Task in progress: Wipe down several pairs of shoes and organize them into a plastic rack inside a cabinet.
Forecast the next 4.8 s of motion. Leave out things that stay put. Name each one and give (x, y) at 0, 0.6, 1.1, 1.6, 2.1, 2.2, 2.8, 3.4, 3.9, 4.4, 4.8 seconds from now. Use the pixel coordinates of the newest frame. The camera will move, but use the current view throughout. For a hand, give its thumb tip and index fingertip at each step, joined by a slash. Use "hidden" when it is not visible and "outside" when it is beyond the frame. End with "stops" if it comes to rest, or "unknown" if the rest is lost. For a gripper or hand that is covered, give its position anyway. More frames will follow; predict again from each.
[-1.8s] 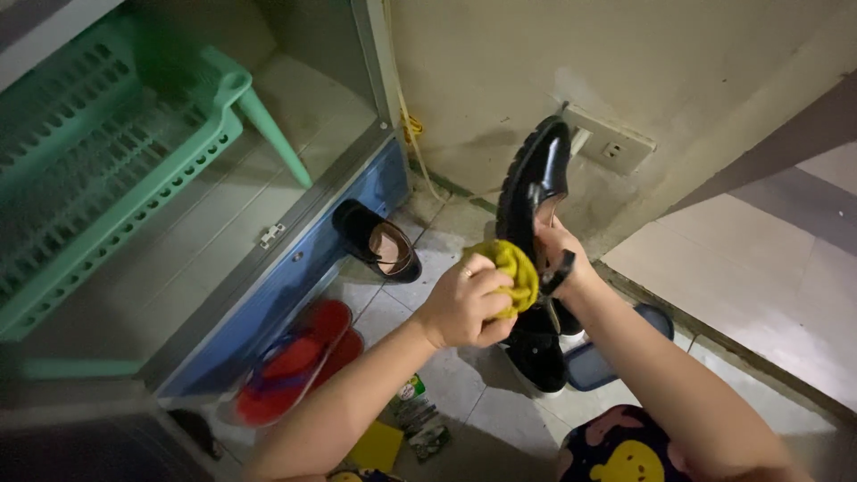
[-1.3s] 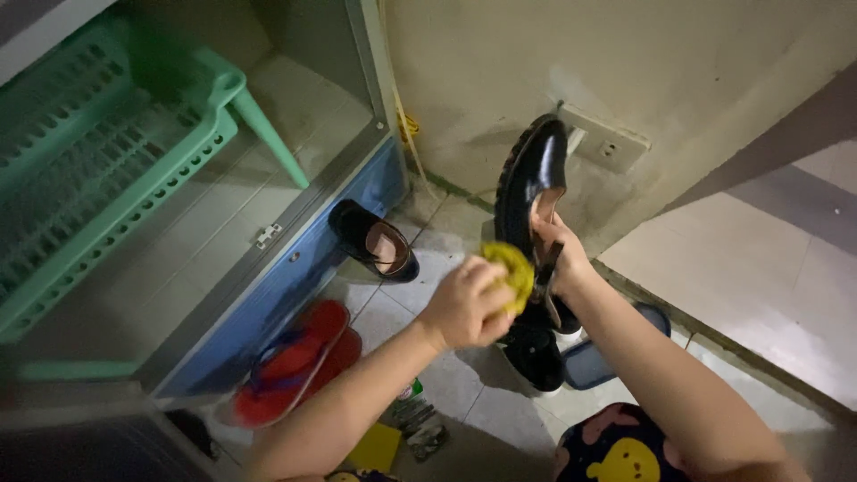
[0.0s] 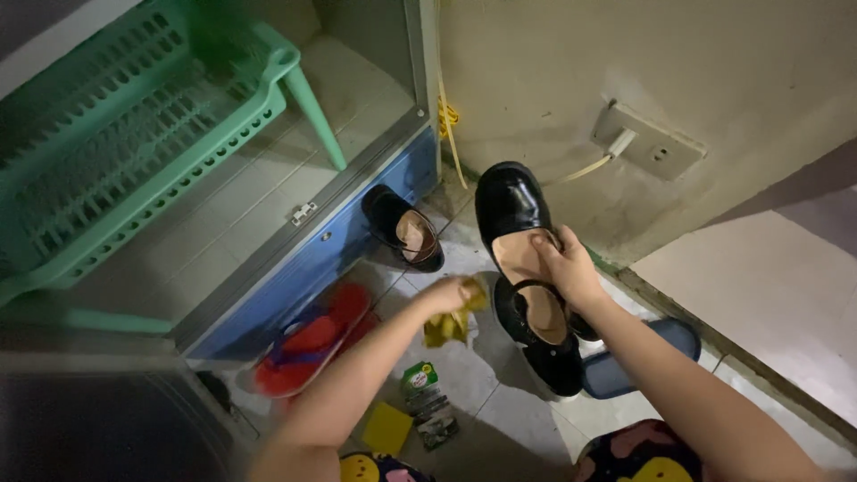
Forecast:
black Mary Jane shoe: (525, 254) (500, 249) (473, 240) (467, 212) (454, 204) (450, 201) (450, 201) (437, 214) (448, 284) (449, 307) (428, 224)
black Mary Jane shoe: (403, 228) (403, 228) (403, 228) (403, 228) (403, 228) (403, 228) (403, 228) (418, 259) hidden hidden hidden
yellow cloth: (455, 313) (466, 350) (459, 339) stops
left hand: (475, 290)/(475, 294) (490, 338)/(496, 339) (409, 254)/(397, 221) (477, 207)/(459, 176) (439, 184)/(432, 165) (433, 190)/(441, 164) (407, 232)/(411, 212) (412, 218)/(411, 200) (437, 304)/(433, 262) (405, 318)/(403, 277) (377, 300)/(375, 275)
right hand: (535, 239)/(543, 233) (518, 241)/(521, 229) (485, 285)/(490, 282) (508, 277)/(523, 283) (537, 241)/(532, 228) (539, 240)/(535, 228) (531, 244)/(529, 231) (520, 248)/(516, 235) (449, 327)/(456, 248) (459, 327)/(450, 274) (452, 298)/(456, 264)

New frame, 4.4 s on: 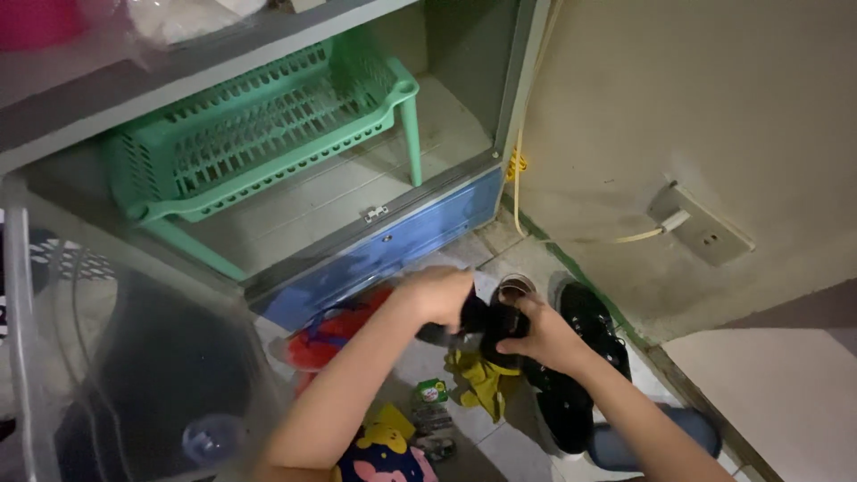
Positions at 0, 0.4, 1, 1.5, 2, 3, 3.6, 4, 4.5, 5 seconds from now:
black Mary Jane shoe: (508, 319) (510, 243) (511, 238) (489, 244) (474, 176) (326, 102) (330, 97) (311, 95) (325, 99) (358, 111)
black Mary Jane shoe: (453, 319) (454, 251) (443, 249) (458, 277) (358, 112) (234, 98) (248, 103) (228, 94) (238, 99) (238, 99)
green plastic rack: (265, 131) (265, 131) (265, 131) (265, 131) (265, 131) (265, 131) (265, 131) (265, 131) (265, 131) (284, 133)
left hand: (455, 327)/(461, 292) (434, 305)/(437, 284) (467, 270)/(451, 253) (493, 287)/(486, 256) (412, 244)/(408, 243) (308, 181)/(255, 153) (326, 203)/(276, 165) (290, 165)/(236, 130) (216, 180)/(210, 179) (247, 202)/(247, 191)
right hand: (501, 348)/(503, 300) (502, 319)/(514, 289) (495, 301)/(501, 259) (497, 291)/(492, 248) (481, 275)/(492, 238) (369, 208)/(364, 184) (374, 204)/(373, 188) (364, 184)/(360, 162) (369, 180)/(367, 158) (407, 202)/(408, 182)

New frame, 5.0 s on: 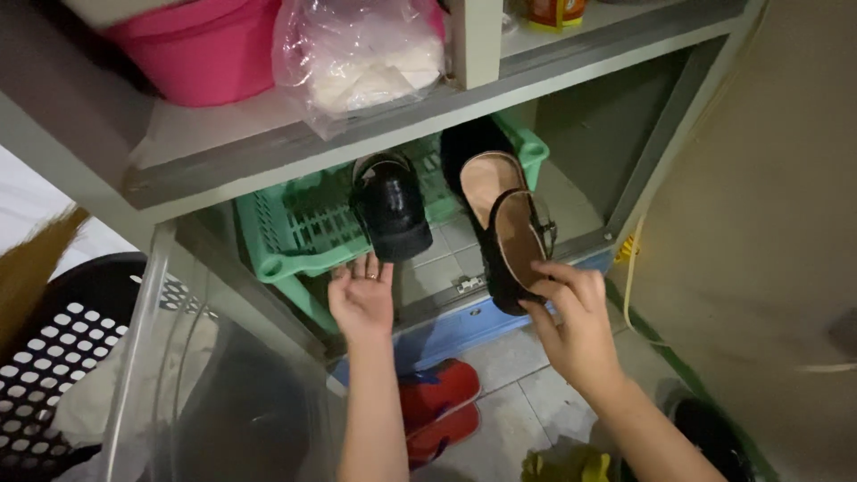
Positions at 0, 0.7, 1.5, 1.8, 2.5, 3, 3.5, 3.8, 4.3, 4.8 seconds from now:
black Mary Jane shoe: (498, 214) (554, 238) (652, 272) (690, 270) (554, 200) stops
black Mary Jane shoe: (391, 204) (391, 204) (391, 204) (391, 204) (624, 294) (602, 283) (494, 225) stops
green plastic rack: (382, 194) (393, 251) (540, 307) (540, 317) (545, 323) (542, 314) (505, 309) (449, 284) (407, 243) (420, 225)
left hand: (347, 272)/(348, 259) (372, 312)/(374, 298) (462, 370)/(493, 369) (459, 372)/(496, 365) (462, 376)/(456, 352) (450, 367)/(444, 347) (405, 367)/(401, 340) (380, 344)/(373, 312) (346, 300)/(347, 282) (365, 270)/(364, 256)
right hand: (526, 306)/(535, 288) (598, 335)/(615, 309) (666, 379)/(680, 362) (656, 380)/(682, 349) (599, 424)/(634, 391) (611, 378)/(634, 351) (715, 369)/(750, 355) (681, 348)/(716, 307) (636, 351)/(654, 311) (619, 352)/(640, 304)

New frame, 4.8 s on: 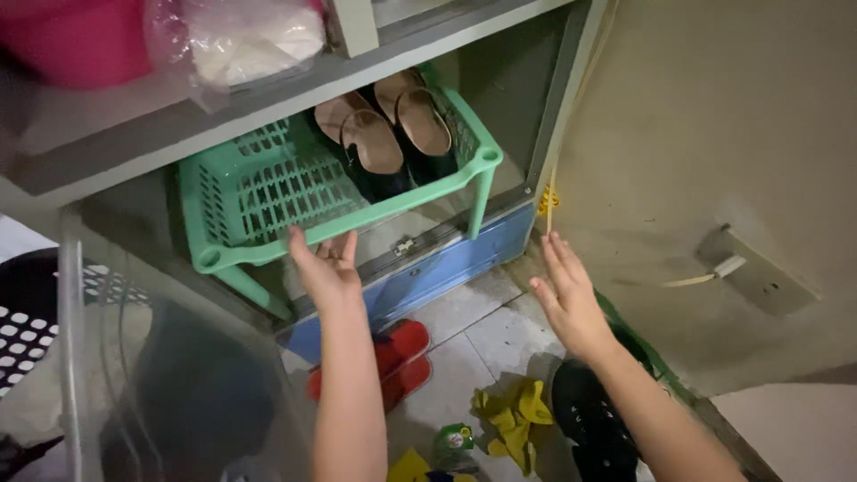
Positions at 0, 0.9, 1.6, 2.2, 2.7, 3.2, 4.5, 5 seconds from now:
yellow cloth: (513, 420) (513, 420) (513, 420) (513, 420) (513, 420) (513, 420) (587, 308) (554, 284)
green plastic rack: (332, 177) (309, 168) (373, 176) stops
black sneaker with white sole: (592, 423) (592, 423) (592, 423) (592, 423) (592, 423) (592, 423) (611, 382) (584, 358)
left hand: (292, 233)/(295, 225) (262, 230)/(263, 212) (532, 302)/(528, 295) (486, 358)/(484, 340) (512, 383)/(513, 377) (550, 400)/(546, 387) (613, 352)/(614, 329) (564, 266)/(555, 266)
right hand: (532, 281)/(547, 238) (515, 280)/(535, 240) (583, 344)/(603, 303) (594, 366)/(599, 357) (602, 353)/(600, 340) (619, 442)/(638, 458) (613, 365)/(600, 353) (609, 391)/(596, 375)

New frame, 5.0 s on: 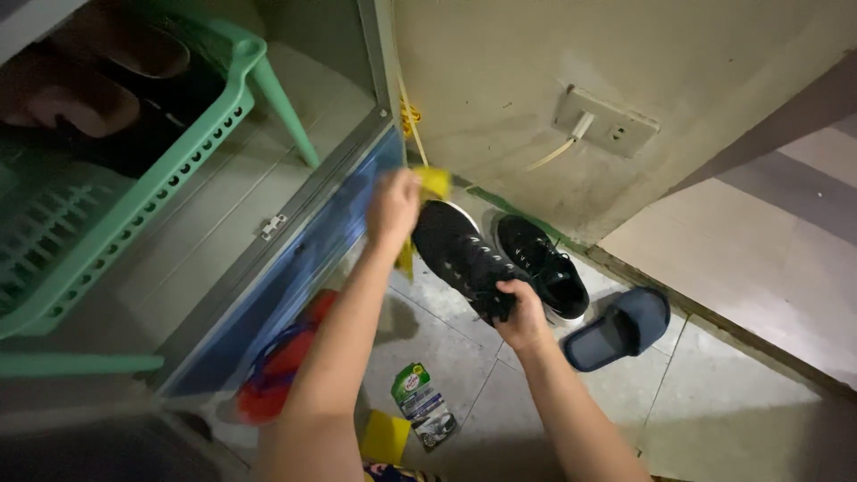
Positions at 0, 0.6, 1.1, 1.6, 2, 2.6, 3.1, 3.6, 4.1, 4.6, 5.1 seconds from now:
yellow cloth: (422, 201) (459, 240) (385, 203) (450, 244) (359, 192) (471, 223) (493, 243) (382, 165) (464, 255) (423, 241) (462, 287)
black sneaker with white sole: (471, 262) (492, 267) (495, 263) (504, 265) (480, 250) (484, 247) (483, 233) (481, 237) (475, 250) (455, 257) (480, 223)
left hand: (422, 180)/(415, 183) (498, 243)/(489, 234) (379, 190)/(372, 201) (504, 247)/(494, 244) (381, 179)/(369, 178) (477, 244)/(475, 234) (513, 279)/(508, 273) (377, 156)/(365, 150) (483, 247)/(475, 212) (412, 209)/(398, 184) (474, 296)/(458, 280)
right hand: (501, 283)/(487, 272) (498, 280)/(487, 266) (478, 299)/(474, 295) (478, 298)/(479, 299) (505, 279)/(493, 260) (533, 247)/(511, 237) (550, 242)/(508, 234) (544, 243)/(509, 225) (526, 248)/(493, 235) (499, 246)/(455, 243) (532, 236)/(502, 221)

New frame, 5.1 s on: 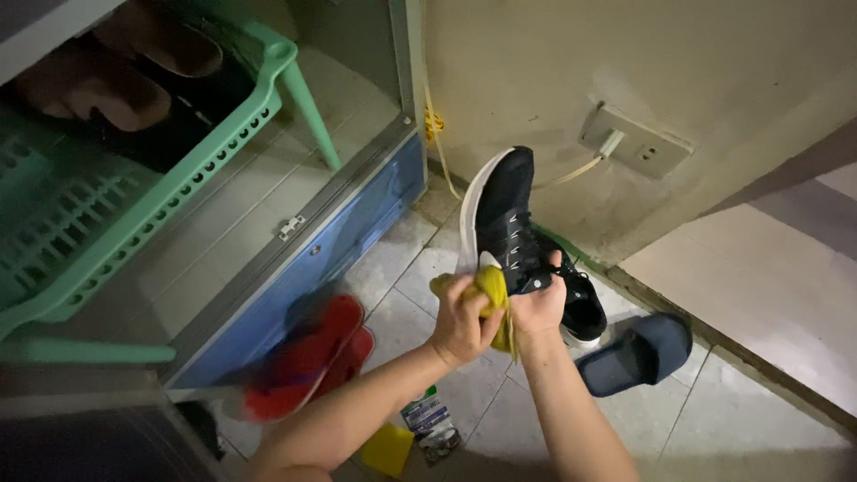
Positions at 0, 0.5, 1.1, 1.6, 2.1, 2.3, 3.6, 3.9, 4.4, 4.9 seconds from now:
yellow cloth: (487, 297) (389, 273) (476, 247) (441, 237) (427, 246) (431, 246) (462, 271) (446, 288) (404, 278) (418, 312)
black sneaker with white sole: (505, 234) (489, 242) (511, 284) (503, 277) (500, 272) (495, 271) (498, 301) (489, 319) (483, 332) (480, 333)
left hand: (494, 307)/(480, 289) (399, 286)/(413, 279) (492, 269)/(486, 254) (448, 262)/(447, 252) (447, 253)/(425, 221) (449, 256)/(431, 235) (500, 271)/(502, 263) (496, 292)/(495, 286) (422, 268)/(419, 260) (449, 289)/(444, 280)
right hand: (556, 251)/(527, 233) (545, 248)/(518, 232) (468, 314)/(469, 287) (475, 312)/(470, 298) (499, 295)/(497, 289) (547, 260)/(527, 253) (455, 320)/(460, 297) (433, 353)/(437, 332) (445, 343)/(460, 340) (562, 288)/(566, 282)

